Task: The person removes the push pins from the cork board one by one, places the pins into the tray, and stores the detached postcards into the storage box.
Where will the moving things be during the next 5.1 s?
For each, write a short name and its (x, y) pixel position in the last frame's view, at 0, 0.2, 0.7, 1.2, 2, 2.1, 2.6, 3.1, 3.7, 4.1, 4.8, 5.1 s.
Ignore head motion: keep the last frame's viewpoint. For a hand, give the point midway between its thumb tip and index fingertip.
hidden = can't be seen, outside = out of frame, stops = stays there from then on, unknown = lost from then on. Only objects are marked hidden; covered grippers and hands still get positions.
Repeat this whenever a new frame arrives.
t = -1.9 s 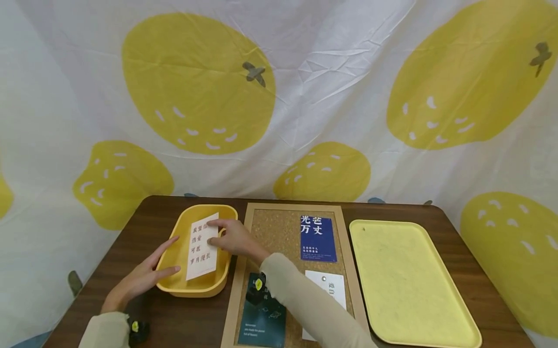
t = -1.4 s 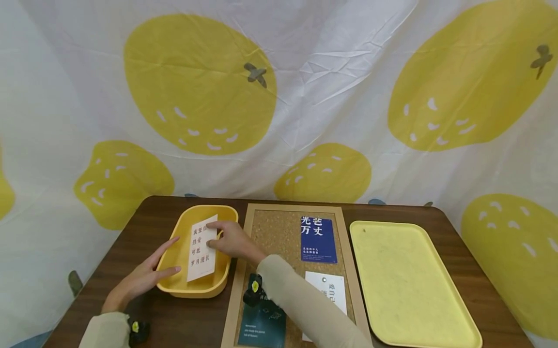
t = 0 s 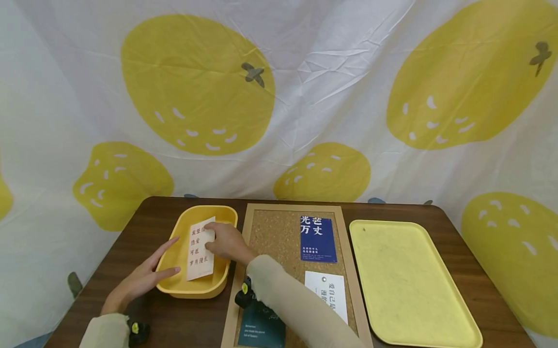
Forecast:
right hand: (212, 232) (212, 232) (213, 231) (214, 231) (214, 231) (214, 231) (217, 231) (217, 232) (216, 233) (216, 232) (223, 226) (228, 224)

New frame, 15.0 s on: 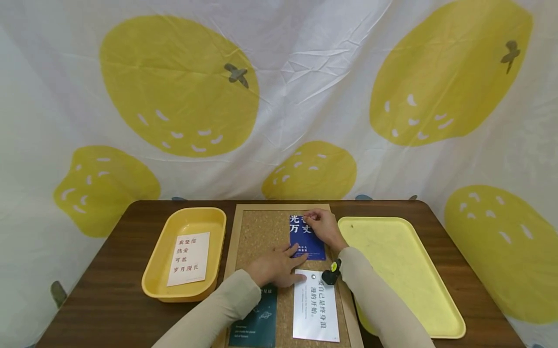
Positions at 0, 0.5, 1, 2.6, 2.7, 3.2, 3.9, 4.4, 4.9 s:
small metal push pin: (303, 217) (303, 218) (304, 217) hidden (355, 220) (358, 226) (357, 229) stops

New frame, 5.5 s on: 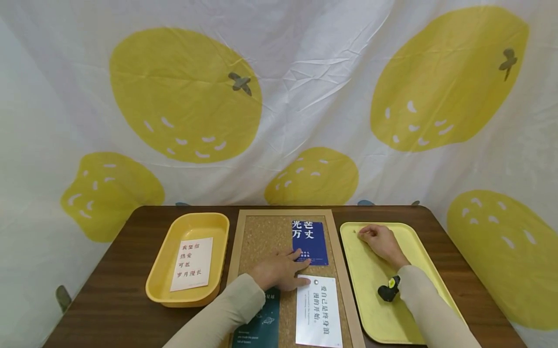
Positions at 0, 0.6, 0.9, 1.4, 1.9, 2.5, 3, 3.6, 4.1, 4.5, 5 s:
right hand: (359, 230) (358, 228) (357, 227) (348, 222) (327, 221) (319, 221) (317, 220) (317, 220) (317, 218) (314, 216) (312, 225)

